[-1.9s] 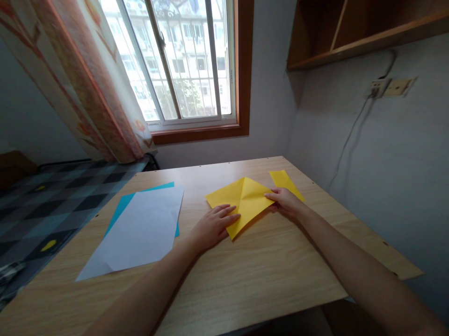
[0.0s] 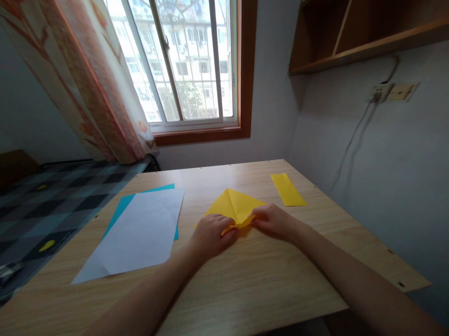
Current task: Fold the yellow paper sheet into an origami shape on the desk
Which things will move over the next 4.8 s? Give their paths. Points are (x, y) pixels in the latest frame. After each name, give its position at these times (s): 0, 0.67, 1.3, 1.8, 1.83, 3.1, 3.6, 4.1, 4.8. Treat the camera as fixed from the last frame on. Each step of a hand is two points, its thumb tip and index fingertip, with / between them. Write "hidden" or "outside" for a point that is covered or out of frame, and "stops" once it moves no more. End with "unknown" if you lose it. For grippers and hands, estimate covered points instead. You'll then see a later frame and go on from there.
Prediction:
large square yellow paper sheet: (233, 211) (242, 205) (245, 204) (244, 223) (244, 224) (245, 222) (246, 223) (247, 225) (239, 251)
left hand: (238, 230)/(231, 233) (223, 219)/(224, 222) (221, 212)/(214, 223) (226, 215)/(219, 220) (227, 216)/(219, 221) (224, 218)/(218, 218) (232, 224)/(227, 212) (234, 226)/(229, 214) (239, 226)/(239, 227)
right hand: (255, 222)/(252, 226) (270, 213)/(260, 211) (264, 206)/(268, 212) (257, 219)/(260, 222) (257, 220)/(260, 223) (265, 220)/(264, 220) (264, 223)/(263, 221) (254, 215)/(260, 213) (251, 233)/(253, 222)

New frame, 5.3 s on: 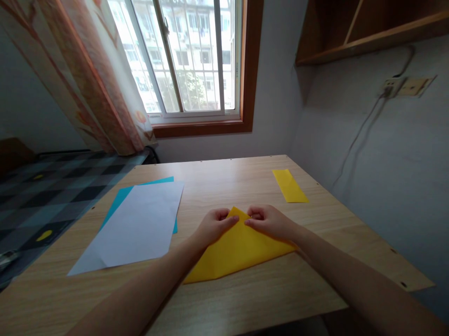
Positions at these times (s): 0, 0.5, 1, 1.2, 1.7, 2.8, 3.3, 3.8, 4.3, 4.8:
large square yellow paper sheet: (236, 247) (237, 248) (236, 249) (237, 249) (237, 252) (224, 218) (223, 215) (234, 214) (229, 213) (229, 212)
left hand: (240, 218)/(238, 223) (239, 214)/(235, 223) (239, 214)/(235, 224) (239, 214)/(235, 224) (238, 214)/(233, 226) (212, 192)/(211, 203) (207, 191)/(208, 202) (214, 193)/(215, 204) (210, 191)/(211, 203) (209, 190)/(212, 202)
right hand: (246, 223)/(251, 224) (246, 225)/(253, 224) (245, 225)/(252, 225) (246, 225)/(251, 225) (245, 222)/(252, 228) (261, 198)/(266, 203) (271, 182)/(263, 189) (244, 206)/(240, 199) (251, 196)/(245, 203) (255, 194)/(253, 201)

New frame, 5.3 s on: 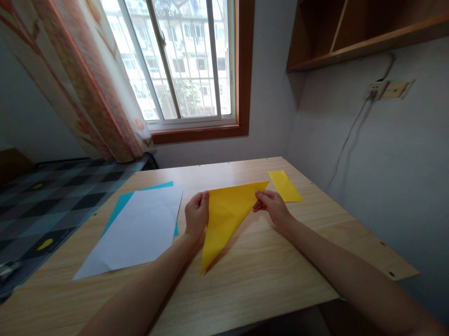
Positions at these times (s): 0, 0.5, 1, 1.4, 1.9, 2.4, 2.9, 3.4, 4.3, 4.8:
large square yellow paper sheet: (226, 215) (228, 215) (227, 216) (228, 215) (229, 214) (227, 209) (230, 205) (236, 198) (226, 191) (221, 189)
left hand: (209, 194)/(210, 205) (212, 195)/(213, 205) (212, 196)/(212, 207) (212, 195)/(213, 205) (211, 195)/(214, 204) (207, 193)/(210, 203) (207, 192)/(210, 201) (222, 198)/(222, 202) (215, 197)/(215, 199) (211, 195)/(211, 198)
right hand: (255, 191)/(255, 200) (259, 190)/(257, 193) (265, 185)/(263, 194) (247, 198)/(239, 204) (239, 208)/(233, 209) (236, 214)/(235, 227) (235, 212)/(235, 219) (243, 203)/(243, 212) (240, 206)/(238, 214) (237, 212)/(237, 219)

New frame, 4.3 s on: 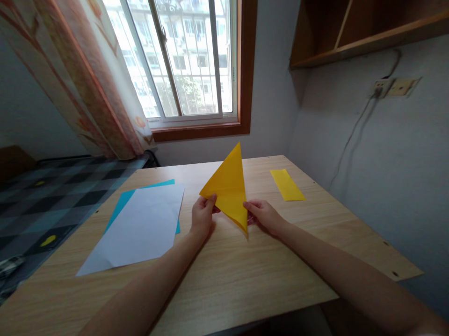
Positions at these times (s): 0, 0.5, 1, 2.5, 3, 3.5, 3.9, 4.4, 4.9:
large square yellow paper sheet: (228, 189) (223, 187) (220, 185) (216, 186) (219, 187) (236, 198) (241, 189) (241, 191) (248, 195)
left hand: (217, 195)/(217, 197) (213, 193)/(212, 196) (210, 192)/(210, 195) (207, 192)/(207, 195) (209, 193)/(209, 195) (224, 198)/(223, 200) (246, 217)/(247, 217) (247, 223)/(243, 223) (246, 229)/(244, 230)
right hand: (242, 204)/(240, 213) (239, 211)/(239, 217) (239, 213)/(243, 219) (239, 233)/(242, 235) (241, 225)/(250, 235) (246, 203)/(243, 212) (248, 196)/(251, 211) (253, 193)/(253, 210) (283, 171)/(281, 183)

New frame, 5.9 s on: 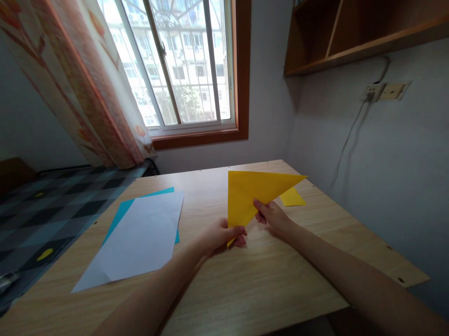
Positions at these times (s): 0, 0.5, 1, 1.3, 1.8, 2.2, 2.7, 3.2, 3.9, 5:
large square yellow paper sheet: (253, 194) (271, 181) (246, 198) (244, 201) (242, 202) (241, 205) (237, 203) (237, 208) (235, 208) (237, 194)
left hand: (246, 229)/(244, 237) (225, 210)/(227, 216) (238, 219)/(237, 224) (236, 219)/(234, 224) (232, 215)/(233, 216) (234, 216)/(232, 219) (231, 213)/(229, 218) (223, 215)/(228, 211) (219, 211)/(217, 203) (223, 215)/(226, 208)
right hand: (254, 199)/(258, 215) (267, 186)/(269, 199) (249, 204)/(253, 223) (270, 185)/(271, 200) (279, 180)/(276, 188) (265, 192)/(261, 184) (264, 195)/(262, 192) (264, 195)/(264, 194) (259, 205)/(255, 205) (264, 193)/(260, 193)

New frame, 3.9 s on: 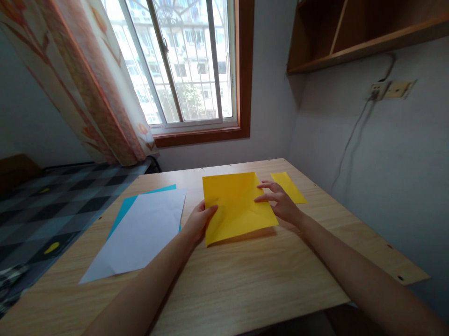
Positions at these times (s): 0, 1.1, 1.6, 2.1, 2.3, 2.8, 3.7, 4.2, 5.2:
large square yellow paper sheet: (236, 205) (238, 192) (240, 190) (235, 194) (235, 195) (241, 202) stops
left hand: (220, 208)/(218, 200) (225, 211)/(227, 205) (196, 194)/(219, 189) (218, 200)/(215, 196) (217, 200)/(214, 198) (222, 204)/(219, 201) (219, 202)/(218, 203) stops
right hand: (260, 203)/(256, 202) (265, 191)/(262, 190) (265, 189)/(264, 190) (259, 196)/(260, 194) (259, 197)/(262, 186) (264, 193)/(260, 185) (262, 195)/(259, 191) stops

